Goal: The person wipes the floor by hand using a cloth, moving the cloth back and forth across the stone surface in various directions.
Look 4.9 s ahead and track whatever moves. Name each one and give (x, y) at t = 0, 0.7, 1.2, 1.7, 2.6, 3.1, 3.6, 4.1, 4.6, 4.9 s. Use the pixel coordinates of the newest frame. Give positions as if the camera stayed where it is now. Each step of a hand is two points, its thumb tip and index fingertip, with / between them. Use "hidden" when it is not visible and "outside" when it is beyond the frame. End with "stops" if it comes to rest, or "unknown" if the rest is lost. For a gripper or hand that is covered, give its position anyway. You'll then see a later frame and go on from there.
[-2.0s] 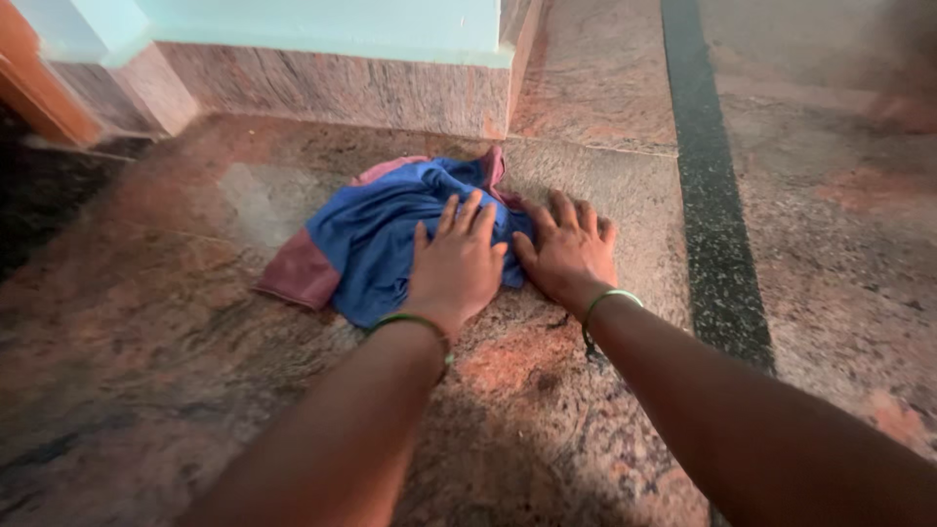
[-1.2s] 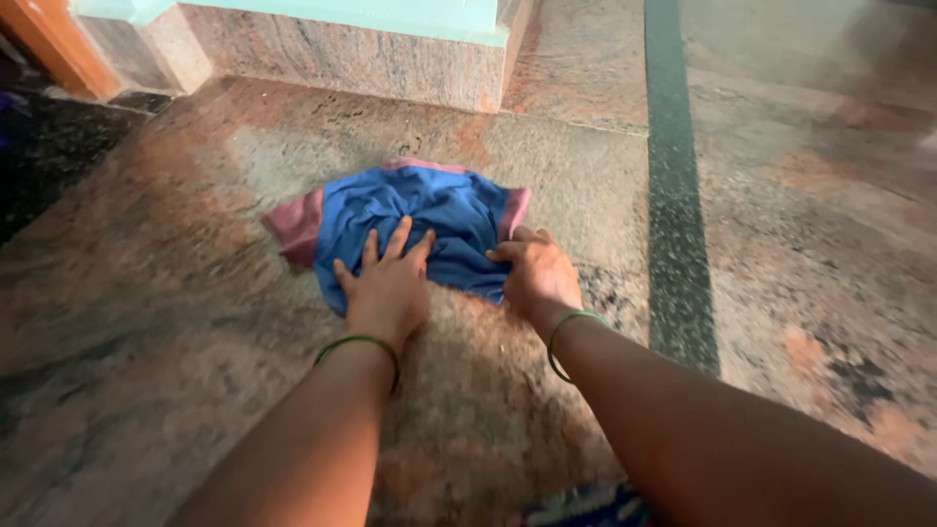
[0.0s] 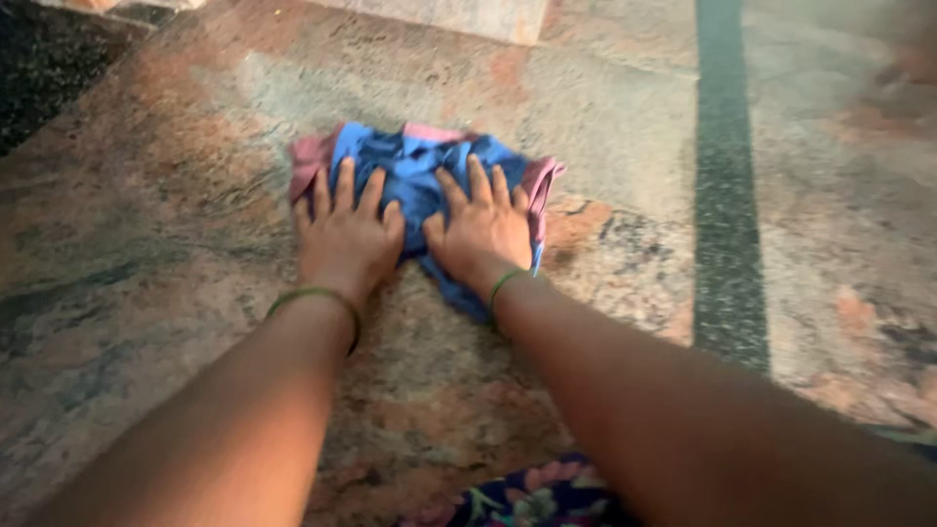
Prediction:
blue and pink cloth: (419, 198) (346, 151) (317, 241) (291, 267) (355, 197) (385, 168) (323, 133) (306, 83) (324, 93) (313, 143)
left hand: (396, 207)/(376, 169) (325, 165)/(308, 128) (303, 272)/(269, 222) (293, 319)/(252, 267) (341, 228)/(324, 178) (378, 191)/(354, 144) (323, 163)/(292, 123) (307, 95)/(285, 60) (313, 111)/(295, 74) (303, 174)/(268, 128)
right hand: (431, 219)/(442, 169) (364, 164)/(361, 123) (354, 265)/(321, 211) (336, 282)/(303, 224) (355, 247)/(378, 169) (398, 209)/(395, 138) (336, 168)/(329, 102) (302, 95)/(317, 52) (337, 123)/(334, 68) (317, 184)/(322, 123)

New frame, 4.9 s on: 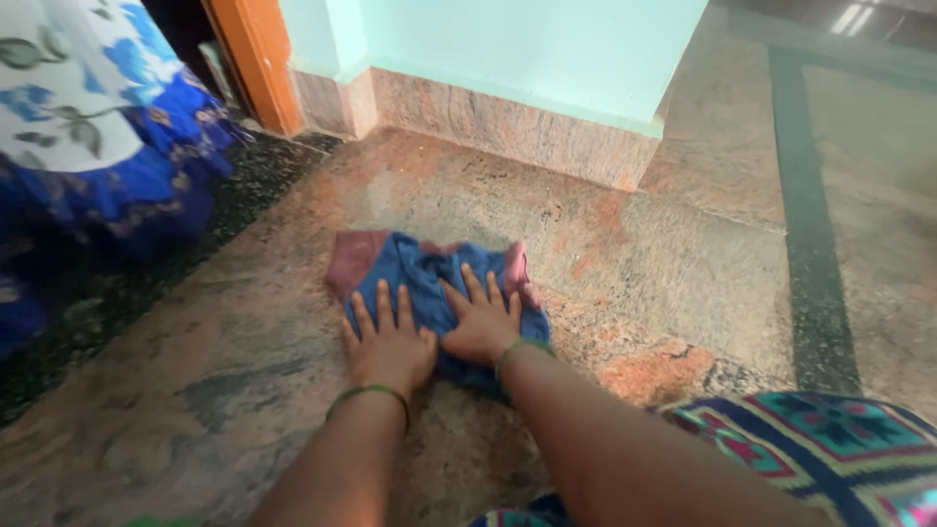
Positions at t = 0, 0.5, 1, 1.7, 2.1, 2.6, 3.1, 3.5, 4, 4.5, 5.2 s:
blue and pink cloth: (435, 300) (430, 324) (438, 291) (443, 193) (431, 177) (468, 182) (530, 249) (514, 273) (387, 332) (370, 290) (408, 200)
left hand: (427, 329)/(400, 286) (419, 358)/(395, 324) (432, 308)/(395, 271) (436, 200)/(412, 177) (422, 182)/(401, 162) (453, 187)/(434, 165) (523, 259)/(504, 229) (501, 291)/(482, 251) (362, 359)/(324, 328) (362, 314)/(328, 274) (394, 206)/(369, 179)
right hand: (435, 336)/(441, 280) (435, 340)/(438, 304) (439, 298)/(442, 268) (443, 193)/(445, 175) (432, 168)/(431, 157) (487, 175)/(485, 159) (551, 251)/(563, 230) (535, 284)/(547, 250) (403, 352)/(396, 304) (400, 297)/(385, 263) (426, 200)/(429, 177)

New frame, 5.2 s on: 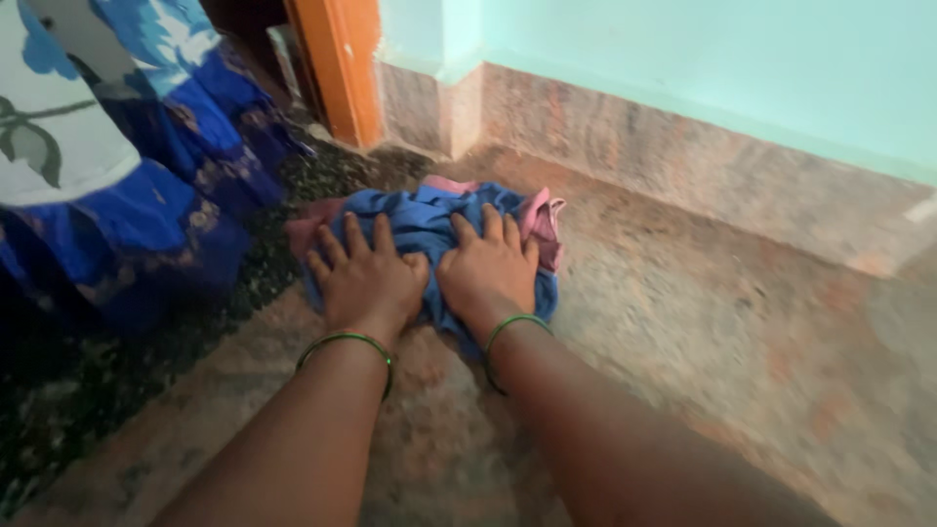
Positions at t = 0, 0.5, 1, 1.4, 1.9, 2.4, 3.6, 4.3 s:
blue and pink cloth: (427, 249) (403, 226) (274, 334) (289, 430) (448, 521) (498, 459) (508, 246) (574, 270)
left hand: (408, 256)/(374, 215) (374, 225)/(358, 188) (253, 361)/(211, 312) (291, 488)/(215, 433) outside/(388, 505) (489, 518)/(442, 427) (501, 265)/(474, 221) (554, 314)/(520, 259)
right hand: (452, 254)/(457, 216) (432, 229)/(435, 194) (296, 348)/(281, 300) (333, 444)/(297, 394) outside/(437, 477) (519, 498)/(503, 410) (525, 254)/(515, 222) (615, 286)/(605, 240)

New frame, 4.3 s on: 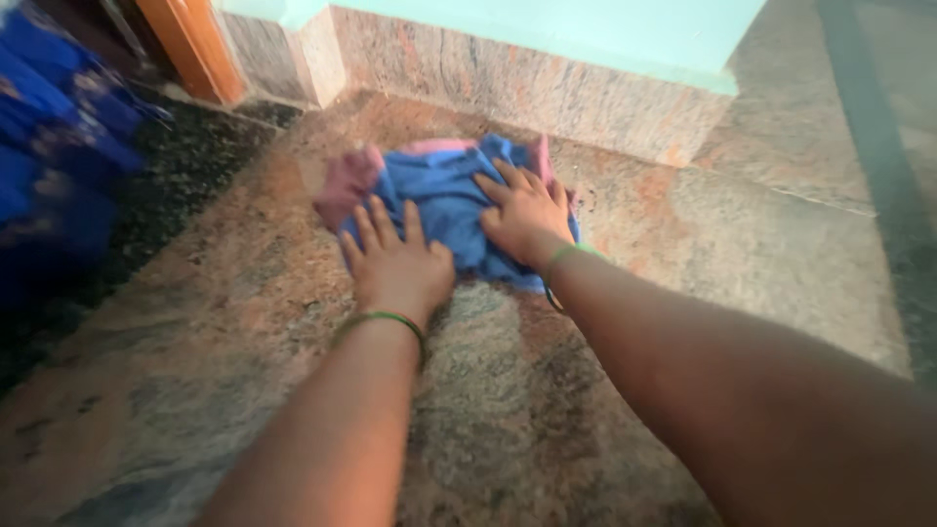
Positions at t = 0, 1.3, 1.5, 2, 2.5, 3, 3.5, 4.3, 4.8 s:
blue and pink cloth: (451, 205) (531, 349) (519, 347) (520, 322) (641, 244) (685, 291) (692, 406) (704, 335) (701, 219)
left hand: (435, 243)/(404, 200) (499, 328)/(464, 276) (501, 316)/(446, 279) (497, 316)/(463, 271) (646, 256)/(597, 211) (695, 313)/(657, 260) (706, 462)/(660, 386) (697, 359)/(634, 303) (708, 235)/(661, 187)
right hand: (487, 215)/(478, 178) (545, 424)/(549, 344) (534, 411)/(534, 332) (555, 347)/(551, 297) (694, 257)/(687, 222) (740, 316)/(741, 276) (718, 440)/(730, 373) (724, 365)/(729, 312) (722, 240)/(727, 202)

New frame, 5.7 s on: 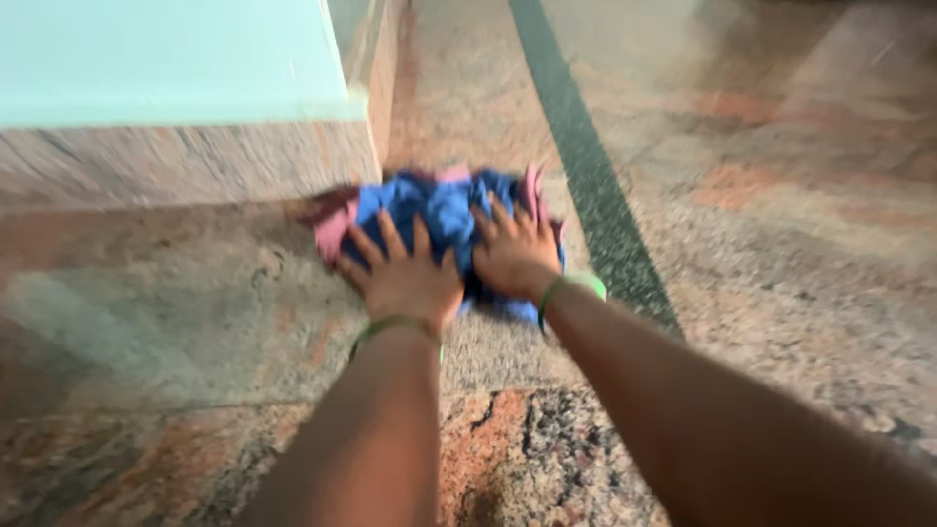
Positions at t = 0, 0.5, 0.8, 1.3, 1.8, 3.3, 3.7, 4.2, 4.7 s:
blue and pink cloth: (444, 234) (401, 359) (400, 399) (394, 396) (334, 314) (353, 243) (376, 265) (298, 395) outside
left hand: (453, 249)/(414, 214) (410, 399)/(366, 348) (412, 457)/(367, 398) (417, 442)/(358, 386) (347, 342)/(294, 307) (354, 255)/(308, 234) (368, 304)/(330, 272) (293, 484)/(229, 420) outside
right hand: (473, 250)/(475, 207) (432, 398)/(430, 332) (435, 466)/(428, 384) (426, 438)/(418, 362) (374, 329)/(377, 277) (384, 241)/(372, 216) (410, 264)/(401, 227) (331, 429)/(308, 350) outside

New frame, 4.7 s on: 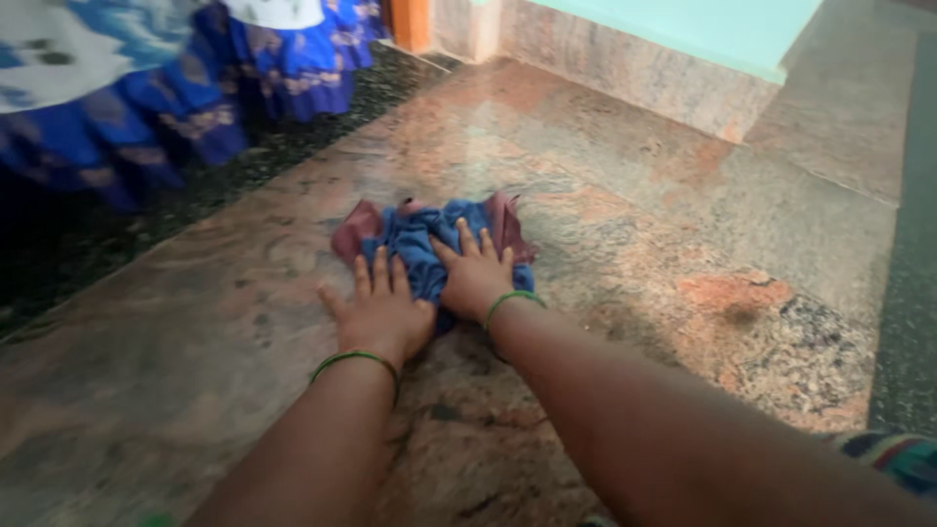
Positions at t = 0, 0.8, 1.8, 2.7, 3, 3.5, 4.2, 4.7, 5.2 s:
blue and pink cloth: (432, 258) (385, 353) (382, 197) (100, 316) (149, 335) (373, 388) (409, 409) (382, 286) (376, 178)
left hand: (425, 298)/(395, 257) (380, 384)/(346, 334) (381, 213)/(358, 184) (92, 376)/(78, 368) (176, 392)/(117, 383) (391, 468)/(303, 414) (423, 437)/(344, 392) (388, 299)/(343, 268) (380, 175)/(350, 157)
right hand: (436, 290)/(431, 235) (388, 409)/(393, 332) (395, 211)/(399, 175) (145, 321)/(114, 277) (215, 329)/(174, 292) (449, 398)/(401, 341) (443, 458)/(431, 362) (398, 302)/(395, 243) (386, 179)/(386, 145)

